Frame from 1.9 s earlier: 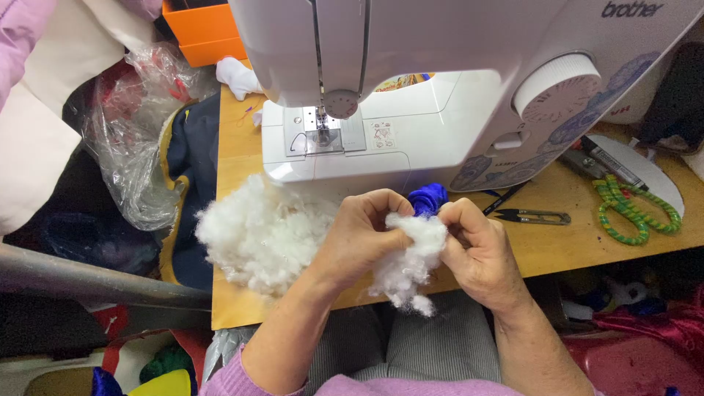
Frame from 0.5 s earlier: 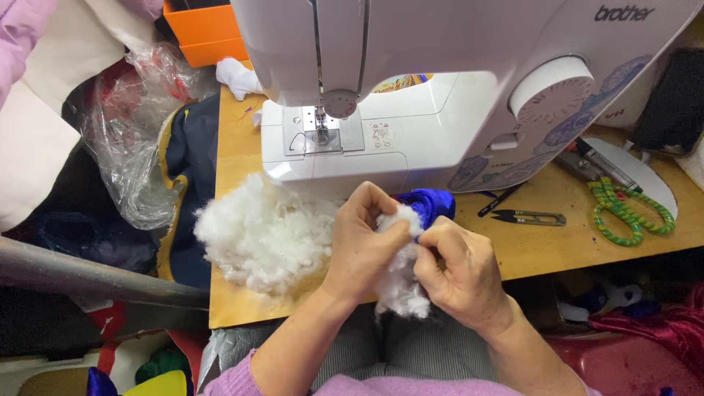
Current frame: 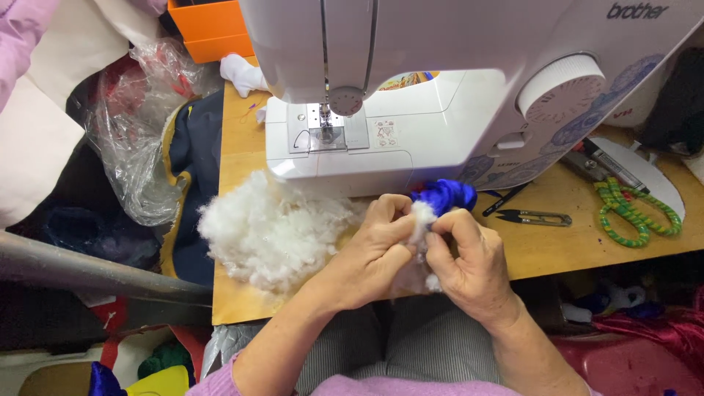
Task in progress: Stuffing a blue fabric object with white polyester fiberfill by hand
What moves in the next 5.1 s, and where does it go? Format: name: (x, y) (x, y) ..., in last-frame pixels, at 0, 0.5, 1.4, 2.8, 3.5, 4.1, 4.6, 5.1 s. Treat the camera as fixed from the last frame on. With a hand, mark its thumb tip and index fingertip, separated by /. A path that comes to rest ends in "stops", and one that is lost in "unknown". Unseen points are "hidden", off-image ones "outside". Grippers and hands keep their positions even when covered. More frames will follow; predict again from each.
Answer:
blue velvet toy with red tips: (440, 199) (432, 201) (429, 199) (419, 207) (428, 198) (420, 202) (437, 203) (432, 204)
small clump of white fiberfill: (419, 242) (404, 248) (417, 254) (419, 262) (428, 255) (411, 251) (417, 237) (406, 249)
left hand: (410, 251)/(413, 251) (401, 225)/(393, 205) (410, 237)/(437, 213) (411, 237)/(409, 226) (420, 267)/(423, 229) (410, 223)/(401, 228) (416, 263)/(415, 236) (416, 233)/(408, 208)
right hand: (432, 232)/(436, 236) (432, 240)/(433, 245) (446, 228)/(442, 232) (439, 238)/(434, 239) (439, 227)/(435, 227) (433, 236)/(427, 240) stops

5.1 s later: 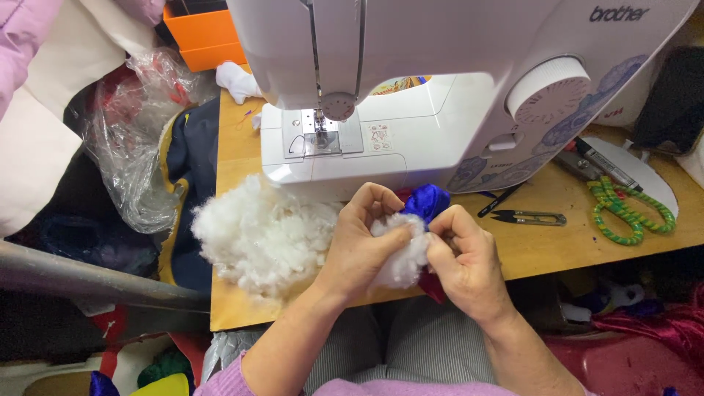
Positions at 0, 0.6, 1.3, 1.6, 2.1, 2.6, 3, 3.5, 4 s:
blue velvet toy with red tips: (426, 205) (426, 198) (423, 201) (436, 207) (440, 186) (403, 192) (414, 194) (375, 213) (387, 210)
small clump of white fiberfill: (401, 250) (413, 245) (420, 241) (409, 234) (411, 229) (411, 248) (411, 256) (373, 271) (387, 275)
left hand: (411, 234)/(403, 209) (410, 262)/(411, 235) (407, 245)/(416, 234) (418, 250)/(399, 244) (382, 197)/(402, 184) (405, 216)/(393, 214) (390, 236)/(408, 221) (378, 236)/(353, 222) (379, 253)/(390, 244)
right hand: (431, 239)/(430, 242) (442, 229)/(438, 232) (430, 241)/(429, 250) (423, 243)/(424, 243) (445, 227)/(440, 229) (426, 240)/(422, 243) (429, 233)/(421, 234) (385, 255)/(387, 256) (405, 244)/(407, 248)

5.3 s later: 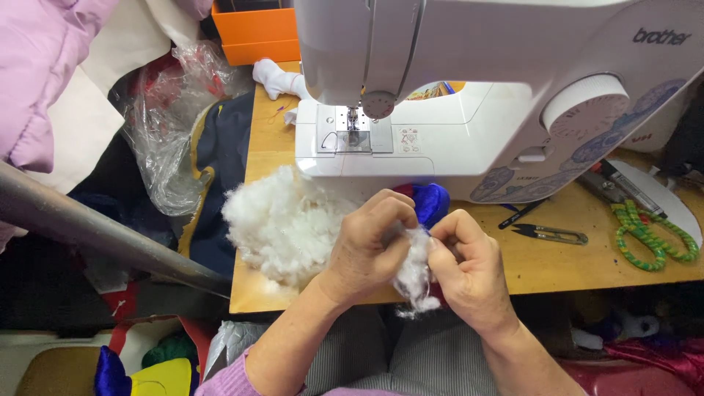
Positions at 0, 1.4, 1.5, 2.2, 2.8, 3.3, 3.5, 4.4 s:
blue velvet toy with red tips: (427, 207) (437, 199) (435, 201) (424, 198) (429, 195) (438, 198) (432, 204) (421, 195)
small clump of white fiberfill: (414, 267) (422, 237) (419, 240) (431, 236) (434, 235) (423, 239) (403, 236) (409, 225)
left hand: (396, 238)/(409, 229) (414, 243)/(421, 236) (419, 243)/(417, 232) (410, 226)/(426, 230) (415, 217)/(427, 227) (427, 220)/(426, 241) (416, 222)/(403, 209) (404, 227)/(399, 206)
right hand: (428, 243)/(435, 252) (438, 236)/(432, 240) (433, 240)/(430, 245) (440, 235)/(435, 241) (446, 228)/(448, 236) (435, 233)/(432, 242) (430, 240)/(434, 250) (425, 243)/(433, 251)

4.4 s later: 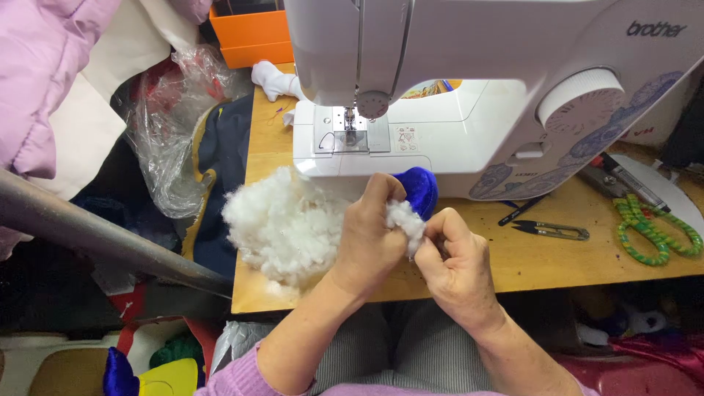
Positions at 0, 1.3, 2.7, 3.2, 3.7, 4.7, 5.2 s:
blue velvet toy with red tips: (417, 195) (443, 192) (423, 210) (419, 218) (409, 222) (367, 204) (387, 210)
small clump of white fiberfill: (405, 224) (413, 232) (421, 249) (402, 263) (383, 262) (356, 245) (376, 239)
left hand: (400, 226)/(394, 205) (416, 239)/(417, 208) (422, 239)/(408, 219) (394, 252)/(408, 220) (389, 242)/(388, 227) (372, 241)/(358, 202) (383, 216)/(368, 192)
right hand: (421, 242)/(429, 250) (436, 231)/(431, 241) (442, 250)/(448, 255) (411, 260)/(419, 268) (396, 272)/(402, 279) (387, 276)/(394, 274) (408, 244)/(405, 212)

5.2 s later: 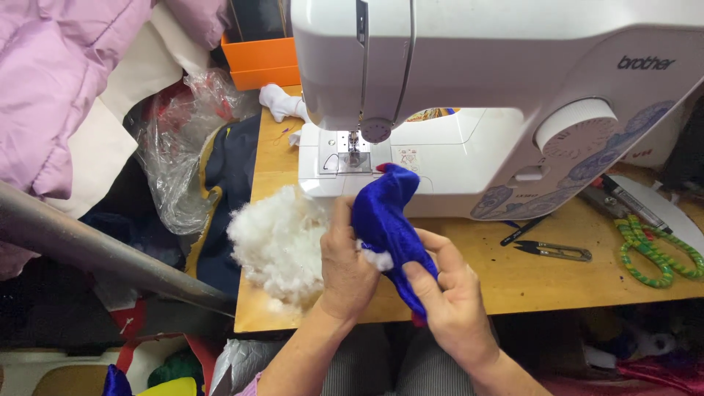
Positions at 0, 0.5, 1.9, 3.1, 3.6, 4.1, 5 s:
blue velvet toy with red tips: (388, 231) (418, 236) (426, 253) (393, 236) (410, 245) (431, 223) (424, 244)
small clump of white fiberfill: (377, 260) (409, 269) hidden (416, 238) (432, 253) (436, 250) (443, 246)
left hand: (384, 238)/(370, 214) (416, 275)/(409, 189) (414, 269)/(409, 193) (382, 200)/(409, 207) (400, 209)/(425, 218) (436, 227)/(437, 241) (427, 218)/(424, 222)
right hand: (409, 265)/(407, 234) (434, 236)/(438, 223) (415, 273)/(423, 226) unknown

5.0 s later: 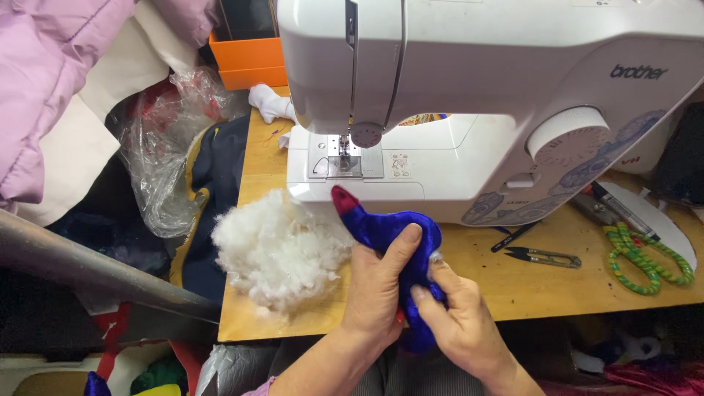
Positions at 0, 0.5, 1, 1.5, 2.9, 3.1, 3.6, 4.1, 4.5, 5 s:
blue velvet toy with red tips: (416, 255) (431, 261) (440, 254) (430, 274) (422, 250) (423, 251) (432, 258) (432, 260) (450, 248) (468, 253)
small clump of white fiberfill: (436, 257) (449, 281) (466, 272) hidden (437, 264) (440, 265) (445, 269) (464, 266) hidden hidden
left hand: (419, 229)/(416, 233) (429, 243)/(425, 254) (431, 233)/(426, 212) (446, 244)/(424, 251) (396, 207)/(426, 222) (401, 211)/(425, 221) (422, 221)/(435, 227) (417, 222)/(432, 223) (456, 261)/(449, 231) (467, 283)/(450, 274)
right hand: (416, 290)/(405, 270) (414, 294)/(423, 290) (435, 287)/(441, 267) (419, 309)/(423, 310) (428, 290)/(445, 286) (441, 274)/(452, 244) (441, 265)/(446, 255) (461, 264)/(447, 239) (462, 242)/(475, 267) (459, 250)/(470, 237)

